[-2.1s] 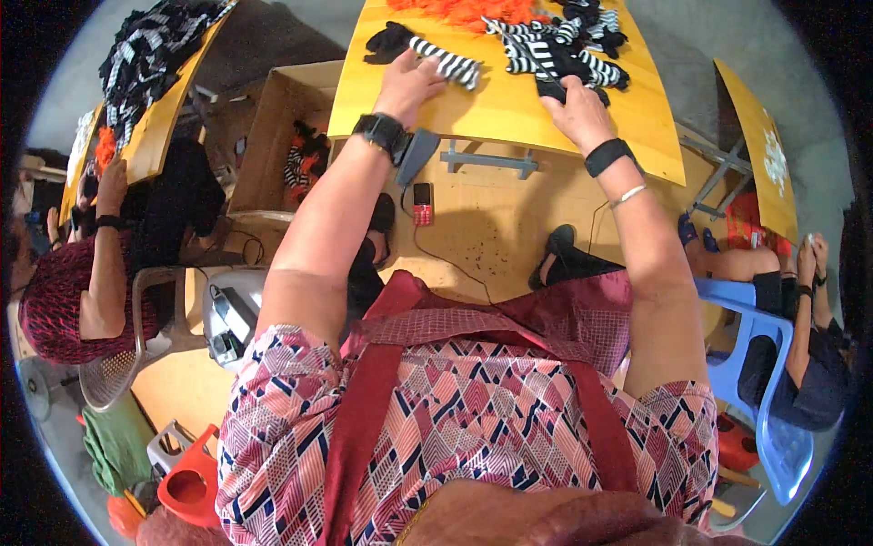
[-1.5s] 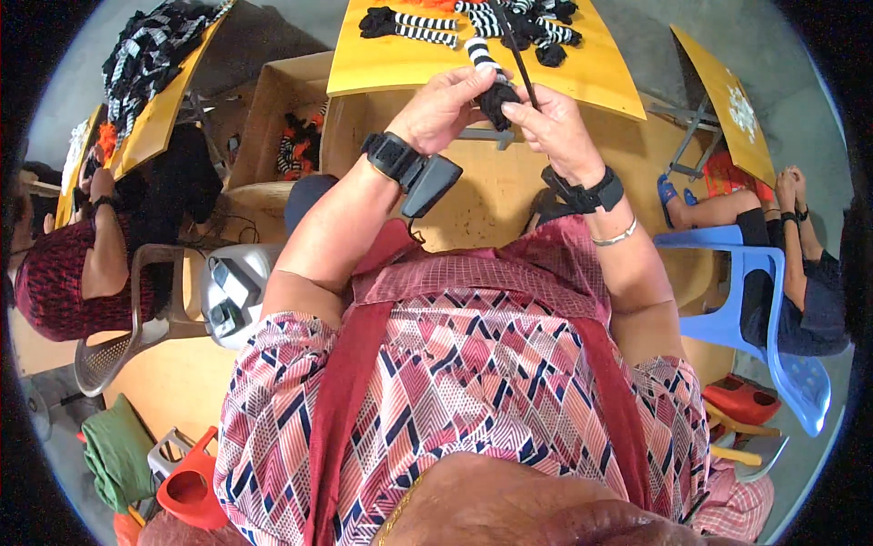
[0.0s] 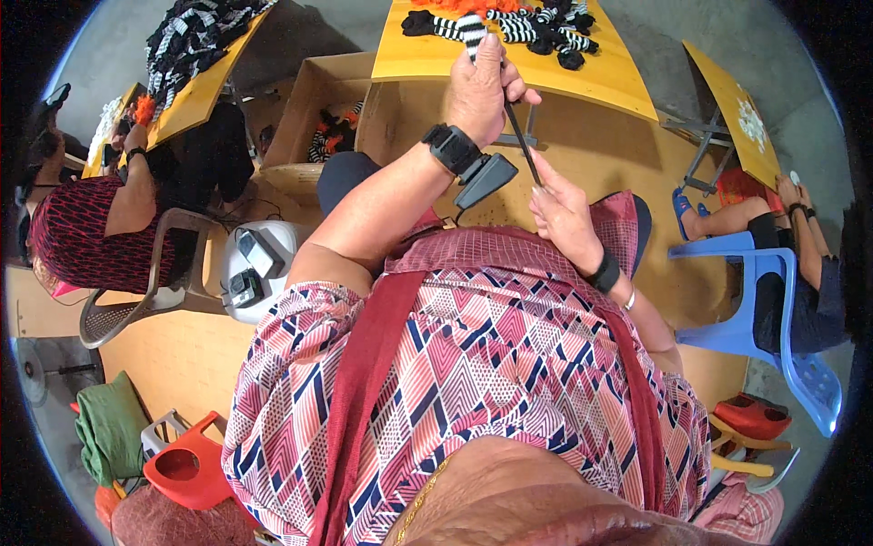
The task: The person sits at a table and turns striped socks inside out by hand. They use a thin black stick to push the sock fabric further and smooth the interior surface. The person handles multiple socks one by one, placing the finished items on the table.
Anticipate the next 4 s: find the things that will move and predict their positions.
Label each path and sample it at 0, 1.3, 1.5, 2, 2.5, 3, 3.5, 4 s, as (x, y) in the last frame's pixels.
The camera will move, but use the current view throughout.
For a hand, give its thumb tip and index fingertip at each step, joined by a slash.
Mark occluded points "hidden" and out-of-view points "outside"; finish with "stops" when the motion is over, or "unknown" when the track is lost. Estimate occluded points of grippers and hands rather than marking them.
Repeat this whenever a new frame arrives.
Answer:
black-and-white striped sock: (476, 41) (503, 33) (502, 30) (485, 26) (523, 51) (529, 39) (540, 62) (507, 79)
thin black stick: (522, 142) (537, 133) (533, 134) (525, 103) (527, 147) (534, 142) (544, 159) (538, 153)
left hand: (488, 37)/(504, 61) (524, 14)/(521, 48) (524, 18)/(522, 52) (496, 17)/(509, 32) (553, 24)/(546, 25) (567, 49)/(566, 46) (569, 85)/(571, 87) (491, 15)/(508, 37)
right hand: (535, 192)/(528, 152) (546, 178)/(544, 138) (541, 182)/(538, 138) (542, 149)/(537, 119) (533, 181)/(513, 179) (534, 179)/(520, 171) (545, 153)/(535, 164) (546, 175)/(530, 177)

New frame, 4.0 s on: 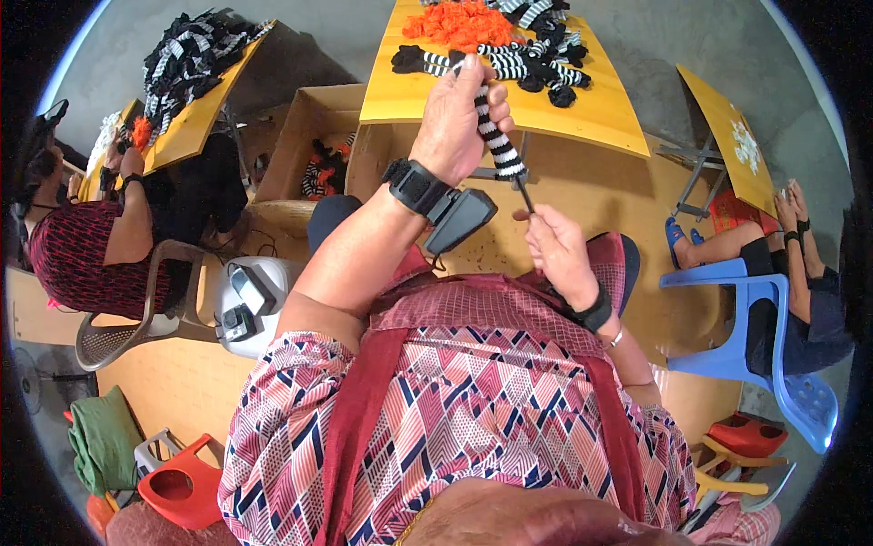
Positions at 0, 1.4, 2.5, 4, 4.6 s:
black-and-white striped sock: (491, 127) (510, 146) (475, 128) (501, 174) (472, 133)
thin black stick: (525, 195) (542, 203) (504, 198) (495, 258) (506, 208)
left hand: (476, 56)/(495, 78) (501, 74)/(510, 104) (439, 54)/(469, 68) (498, 134)/(512, 140) (451, 74)/(456, 77)
right hand: (532, 217)/(517, 219) (547, 218)/(536, 219) (507, 207)/(494, 214) (500, 189)/(498, 199) (493, 217)/(488, 228)

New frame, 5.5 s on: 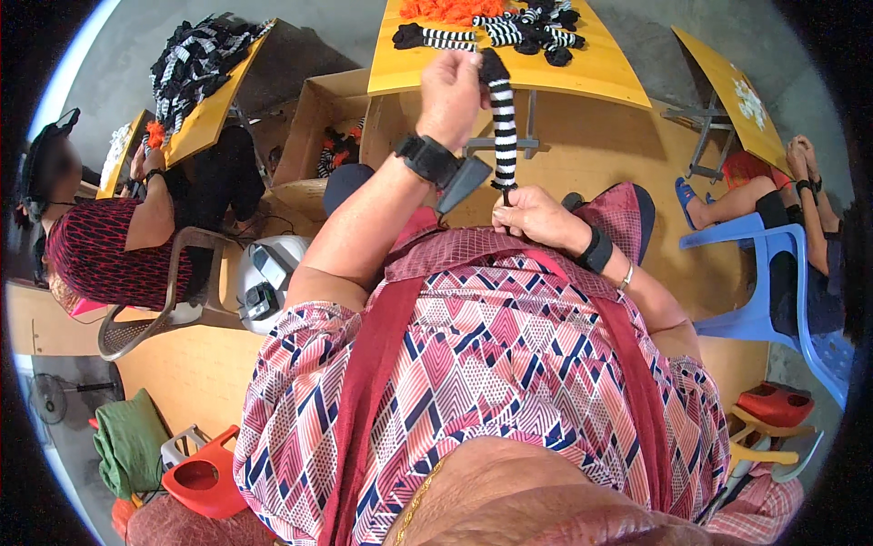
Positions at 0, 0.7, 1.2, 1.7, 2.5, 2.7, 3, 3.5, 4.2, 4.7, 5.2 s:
black-and-white striped sock: (503, 115) (506, 130) (476, 105) (480, 89) (509, 116) (494, 122) (503, 127) (493, 132) (506, 138) (480, 135) (479, 98)
thin black stick: (506, 197) (507, 220) (504, 199) (528, 166) (505, 210) (499, 215) (502, 219) (502, 222) (508, 229) hidden hidden
left hand: (473, 53)/(478, 62) (484, 67)/(490, 73) (476, 45)/(475, 50) (441, 28)/(451, 34) (496, 64)/(495, 75) (476, 62)/(477, 74) (489, 85)/(482, 105) (484, 77)/(472, 93) (497, 119)/(483, 133) (462, 108)/(467, 126) (442, 59)/(445, 68)
right hand: (493, 215)/(494, 227) (509, 130)/(505, 150) (493, 171)/(482, 179) (526, 181)/(521, 199) (511, 113)/(504, 128) (494, 118)/(493, 130) (503, 123)/(504, 144) (495, 143)/(504, 157) (504, 148)/(513, 164) (496, 222)/(489, 218) (513, 176)/(511, 187)

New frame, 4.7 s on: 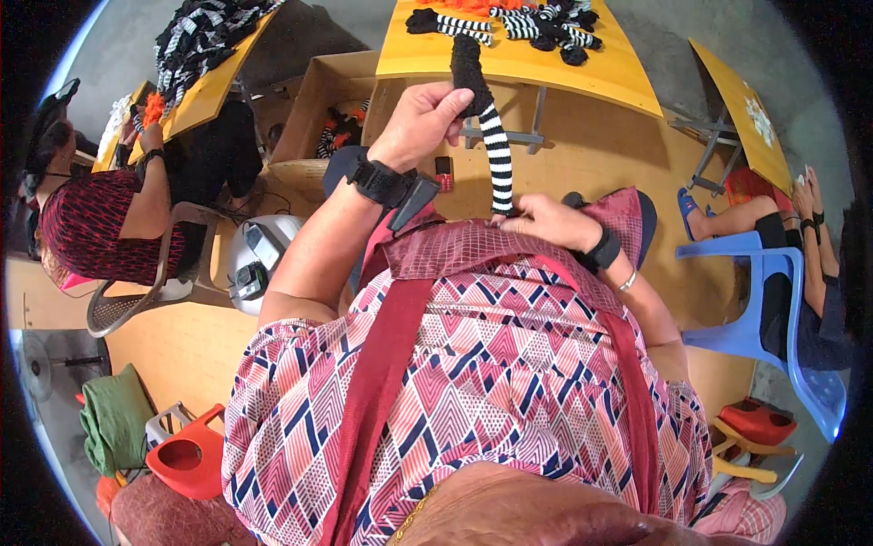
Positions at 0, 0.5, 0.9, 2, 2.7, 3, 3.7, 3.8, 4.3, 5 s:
black-and-white striped sock: (490, 126) (492, 89) (510, 113) (507, 141) (476, 82) (483, 89) (493, 97) (506, 88) (499, 97) (496, 127)
left hand: (475, 97)/(478, 115) (459, 46)/(461, 55) (499, 78)/(508, 90) (497, 106)/(498, 120) (435, 48)/(441, 56) (437, 39)/(445, 33) (451, 25)/(472, 22) (454, 25)/(467, 18) (492, 41)/(486, 61) (489, 80)/(487, 97)
right hand: (499, 214)/(492, 210) (520, 169)/(516, 180) (492, 199)/(496, 211) (505, 152)/(512, 165) (516, 151)/(518, 147) (535, 146)/(524, 157) (538, 168)/(525, 189) (542, 163)/(527, 184) (519, 183)/(508, 195) (505, 160)/(507, 167)

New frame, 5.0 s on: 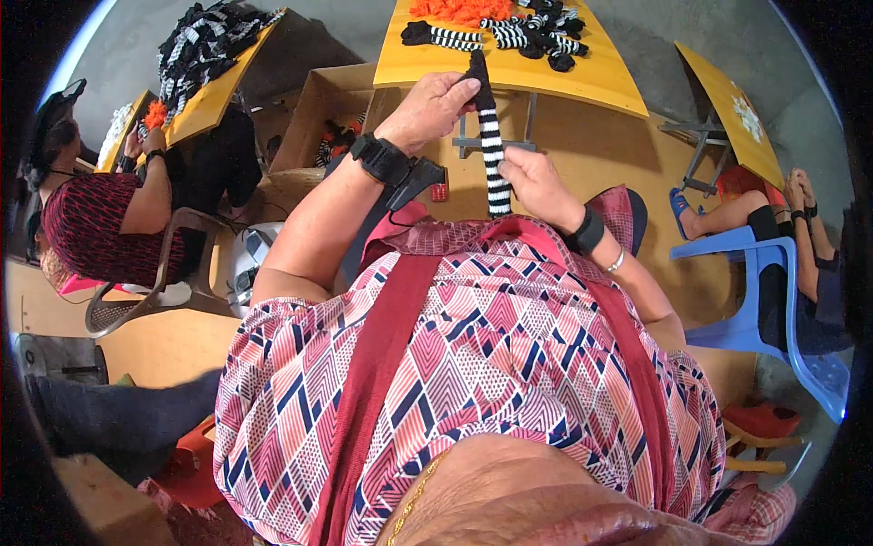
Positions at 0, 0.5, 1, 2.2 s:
black-and-white striped sock: (490, 132) (490, 140) (466, 100) outside
thin black stick: hidden hidden (518, 200) outside
left hand: (482, 85)/(480, 103) (484, 117)/(481, 128) (427, 65)/(441, 78) (446, 5)/outside
right hand: (499, 165)/(502, 173) (498, 184)/(494, 191) (497, 173)/(486, 173) outside/(637, 2)

